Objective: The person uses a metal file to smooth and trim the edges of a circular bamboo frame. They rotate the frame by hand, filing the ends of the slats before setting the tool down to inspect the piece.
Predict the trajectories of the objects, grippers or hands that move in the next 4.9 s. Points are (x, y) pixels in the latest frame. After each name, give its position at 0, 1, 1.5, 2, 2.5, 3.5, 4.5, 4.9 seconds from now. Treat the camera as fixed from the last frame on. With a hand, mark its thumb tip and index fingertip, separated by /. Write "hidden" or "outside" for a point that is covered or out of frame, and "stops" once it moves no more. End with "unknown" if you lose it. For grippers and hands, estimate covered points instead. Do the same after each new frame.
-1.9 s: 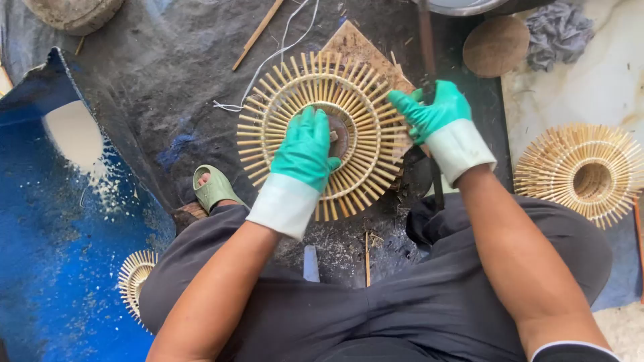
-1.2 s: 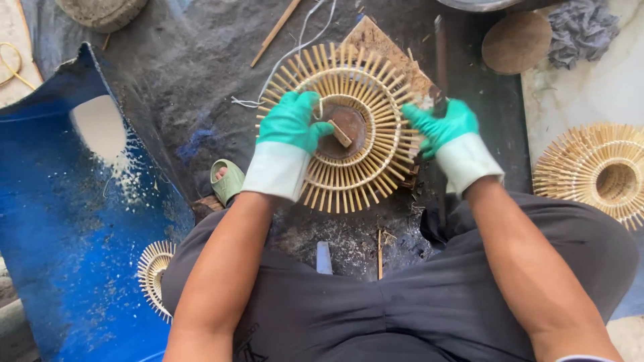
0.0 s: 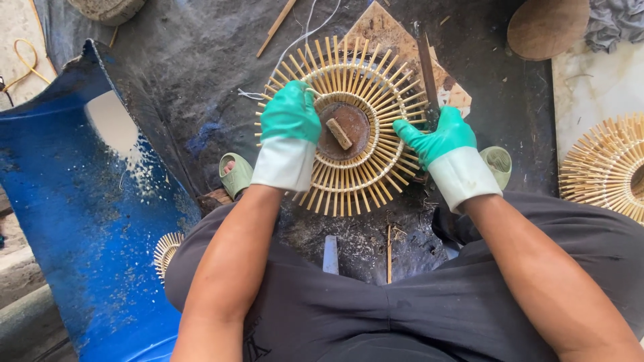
circular bamboo frame with wooden center: (342, 127) (340, 122) (346, 125) (346, 114) (343, 114) (342, 117) (344, 118) (349, 115)
long flat metal file: (435, 113) (460, 211) (438, 221) (426, 242) (450, 239) (449, 235) (443, 246) (441, 228)
left hand: (309, 90)/(305, 91) (351, 152)/(335, 105) (354, 155)/(343, 109) (359, 141)/(334, 107) (349, 142)/(335, 101) (343, 131)/(350, 105) (346, 140)/(340, 95) (360, 145)/(344, 104)
right hand: (397, 127)/(427, 118) (452, 175)/(438, 155) (433, 182)/(415, 175) (417, 205)/(408, 186) (445, 206)/(433, 186) (449, 202)/(440, 179) (439, 209)/(426, 190) (447, 200)/(444, 177)

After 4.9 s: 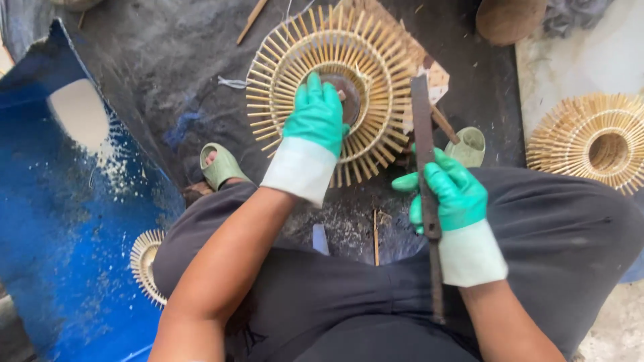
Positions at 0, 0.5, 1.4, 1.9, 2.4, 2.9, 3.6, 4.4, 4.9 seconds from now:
long flat metal file: (429, 199) (414, 194) (440, 202) (429, 196) (413, 188) (433, 215) (418, 200) (463, 111) (372, 93)
left hand: (345, 126)/(326, 86) (341, 106)/(334, 87) (332, 110)/(342, 95) (346, 130)/(329, 76) (346, 129)/(328, 79) (326, 110)/(326, 77) (333, 115)/(331, 90) (301, 113)/(293, 79) (301, 118)/(283, 89)
right hand: (432, 169)/(428, 150) (412, 163)/(406, 148) (443, 170)/(431, 155) (433, 169)/(424, 153) (412, 157)/(405, 143) (434, 176)/(419, 164) (411, 163)/(398, 152) (462, 94)/(462, 79) (423, 32)/(430, 38)

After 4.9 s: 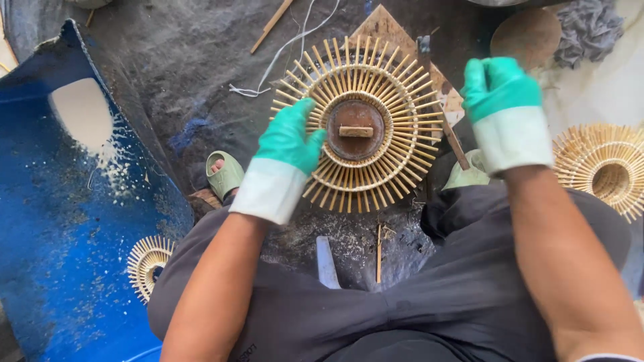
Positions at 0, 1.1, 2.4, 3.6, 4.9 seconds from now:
circular bamboo frame with wooden center: (355, 125) (340, 122) (329, 121) (327, 110) (314, 111)
left hand: (322, 133)/(306, 101) (301, 132)/(295, 105) (356, 184)/(360, 152) (264, 129)/(256, 113) (329, 150)/(324, 82)
right hand: (469, 66)/(472, 72) (395, 47)/(410, 84) (448, 43)/(450, 65) (376, 96)/(390, 90) (416, 73)/(435, 68)

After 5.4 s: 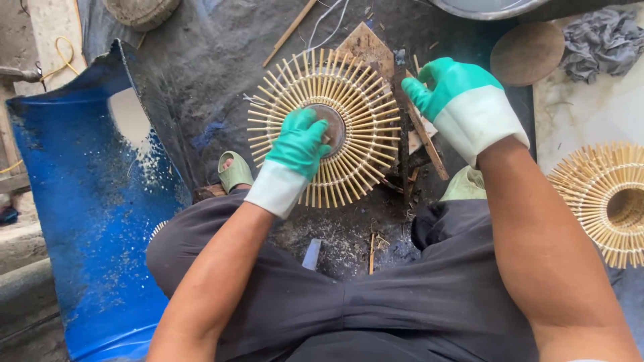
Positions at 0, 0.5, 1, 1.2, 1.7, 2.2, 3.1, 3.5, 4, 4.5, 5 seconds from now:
circular bamboo frame with wooden center: (323, 128) (327, 135) (312, 131) (340, 116) (334, 135) (337, 146) (337, 138) (342, 146) (336, 147) (337, 140) (335, 146)
left hand: (326, 145)/(326, 123) (333, 145)/(334, 136) (279, 121)/(282, 106) (255, 119)/(263, 111) (263, 151)/(251, 145) (333, 161)/(287, 106) (334, 161)/(292, 102) (318, 144)/(279, 104) (329, 155)/(287, 107) (328, 159)/(290, 102) (323, 148)/(286, 99)
right hand: (406, 84)/(427, 82) (413, 84)/(432, 78) (404, 94)/(393, 90) (414, 93)/(407, 98) (407, 53)/(405, 58) (354, 98)/(377, 102) (342, 84)/(368, 85) (375, 65)/(399, 93) (342, 90)/(366, 89) (349, 88)/(376, 90) (364, 93)/(393, 113)

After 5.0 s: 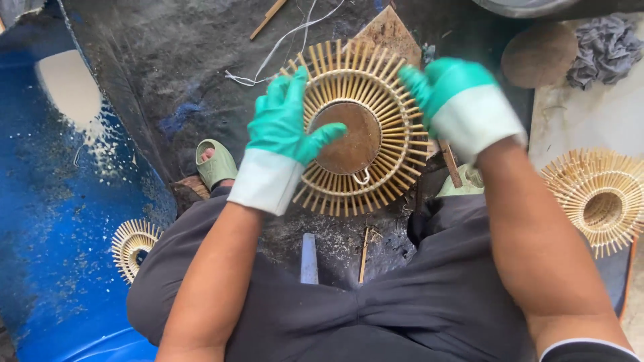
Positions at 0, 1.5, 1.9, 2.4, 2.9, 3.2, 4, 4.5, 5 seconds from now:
circular bamboo frame with wooden center: (347, 130) (355, 134) (361, 139) (357, 122) (357, 118) (352, 126) (352, 122) stops
left hand: (338, 133)/(296, 71) (354, 148)/(310, 74) (344, 149)/(302, 86) (311, 124)/(293, 87) (291, 113)/(283, 87) (340, 128)/(307, 61) (294, 103)/(289, 71) (294, 113)/(291, 95) (293, 111)/(281, 97)
right hand: (402, 74)/(428, 100) (397, 97)/(419, 107) (410, 72)/(432, 86) (404, 53)/(428, 65) (435, 55)/(452, 88) (397, 99)/(425, 106) (429, 58)/(442, 96) (398, 78)/(424, 87) (397, 115)/(424, 142)

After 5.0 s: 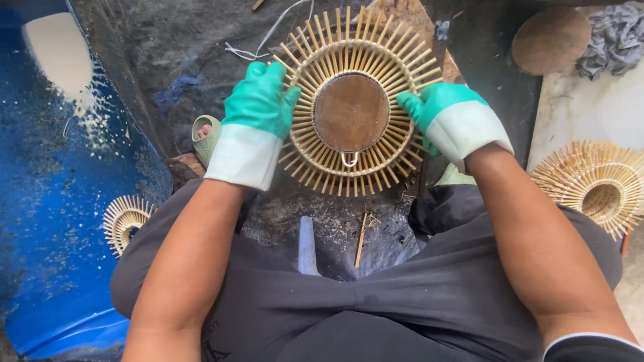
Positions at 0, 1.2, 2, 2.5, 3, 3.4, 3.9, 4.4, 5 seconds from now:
circular bamboo frame with wooden center: (354, 105) (355, 106) (359, 105) (364, 112) (369, 108) (361, 106) (360, 106) (370, 104) (380, 91)
long flat metal file: (432, 111) (432, 111) (432, 111) (432, 111) (432, 111) (432, 111) (432, 111) (432, 111) (455, 104)
left hand: (294, 92)/(282, 76) (286, 81)/(271, 63) (293, 105)/(265, 87) (303, 110)/(269, 98) (283, 102)/(259, 103) (271, 96)/(259, 74) (287, 105)/(267, 90) (288, 100)/(274, 71) (363, 116)/(371, 71)
right hand: (402, 100)/(427, 129) (454, 59)/(459, 95) (422, 97)/(436, 128) (421, 100)/(439, 124) (455, 76)/(465, 102) (475, 46)/(479, 75) (414, 104)/(443, 127) (483, 71)/(486, 94) (435, 133)/(446, 134)

